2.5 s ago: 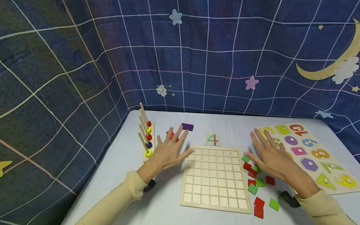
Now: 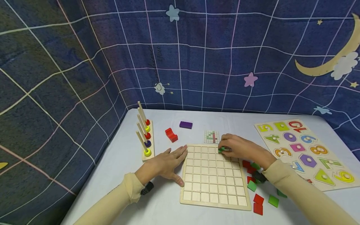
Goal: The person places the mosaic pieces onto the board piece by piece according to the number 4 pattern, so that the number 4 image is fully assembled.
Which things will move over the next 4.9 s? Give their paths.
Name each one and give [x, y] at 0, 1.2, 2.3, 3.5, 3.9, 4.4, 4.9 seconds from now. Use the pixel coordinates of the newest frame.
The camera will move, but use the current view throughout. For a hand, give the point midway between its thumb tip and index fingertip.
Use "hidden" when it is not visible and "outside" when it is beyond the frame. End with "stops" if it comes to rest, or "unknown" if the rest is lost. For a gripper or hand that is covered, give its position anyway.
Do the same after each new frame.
green square tile: hidden hidden [260, 156] [214, 156] stops
right hand: [217, 152] [233, 155] [253, 159] [209, 158] [211, 160] [224, 161] [247, 166]

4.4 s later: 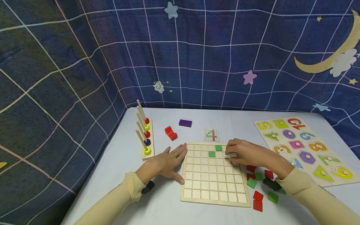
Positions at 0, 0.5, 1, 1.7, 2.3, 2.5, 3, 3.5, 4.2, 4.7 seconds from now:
lime green square tile: [255, 162] [255, 162] [257, 163] [257, 163] [237, 158] [222, 157] [204, 161] stops
right hand: [224, 159] [246, 164] [253, 167] [249, 166] [231, 160] [218, 160] [201, 163] [203, 163] [208, 161] [242, 172]

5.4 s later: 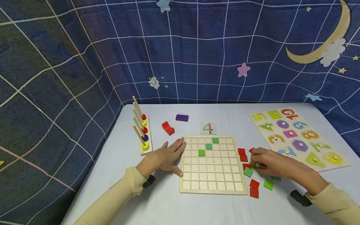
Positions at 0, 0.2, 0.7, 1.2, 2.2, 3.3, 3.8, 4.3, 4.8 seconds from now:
lime green square tile: [256, 166] [255, 162] [220, 154] [196, 158] stops
green square tile: [248, 173] [248, 173] [248, 173] [248, 173] [248, 173] [248, 173] [248, 172] [247, 170] [221, 165]
right hand: [249, 170] [246, 167] [216, 158] [193, 160] [193, 162] [231, 157] [245, 172] [242, 172] [218, 165]

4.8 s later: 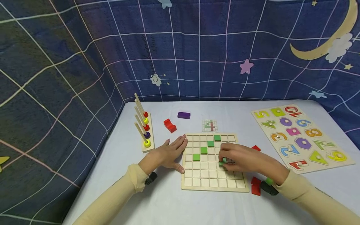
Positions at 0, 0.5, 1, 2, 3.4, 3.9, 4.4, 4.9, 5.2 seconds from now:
green square tile: [223, 162] [198, 165] [199, 166] [196, 165] stops
lime green square tile: [269, 181] [269, 181] [269, 181] [269, 181] [233, 166] [209, 166] [205, 166] stops
right hand: [219, 163] [194, 166] [194, 169] [243, 173] [232, 169] [207, 168] [203, 168] [204, 168] [216, 166]

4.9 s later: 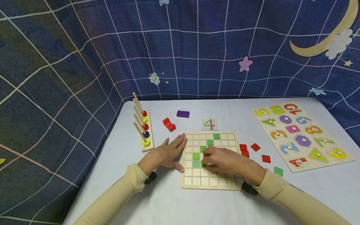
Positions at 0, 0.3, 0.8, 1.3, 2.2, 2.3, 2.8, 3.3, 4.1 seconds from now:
green square tile: [278, 171] [278, 171] [278, 171] [279, 171] [268, 167] [262, 166] [232, 162] [215, 162] [212, 163]
right hand: [203, 167] [215, 165] [257, 166] [272, 174] [261, 171] [256, 169] [228, 164] [211, 165] [214, 164]

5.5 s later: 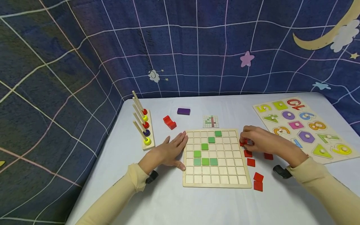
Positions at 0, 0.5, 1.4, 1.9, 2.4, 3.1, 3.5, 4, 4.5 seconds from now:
red square tile: [244, 142] [223, 140] [218, 140] stops
red square tile: hidden hidden hidden hidden [257, 144] [245, 142] [225, 146] [219, 146] [220, 146]
right hand: [239, 145] [220, 143] [215, 143] [229, 142] [251, 146] [239, 145] [222, 149] [216, 149] [224, 145]

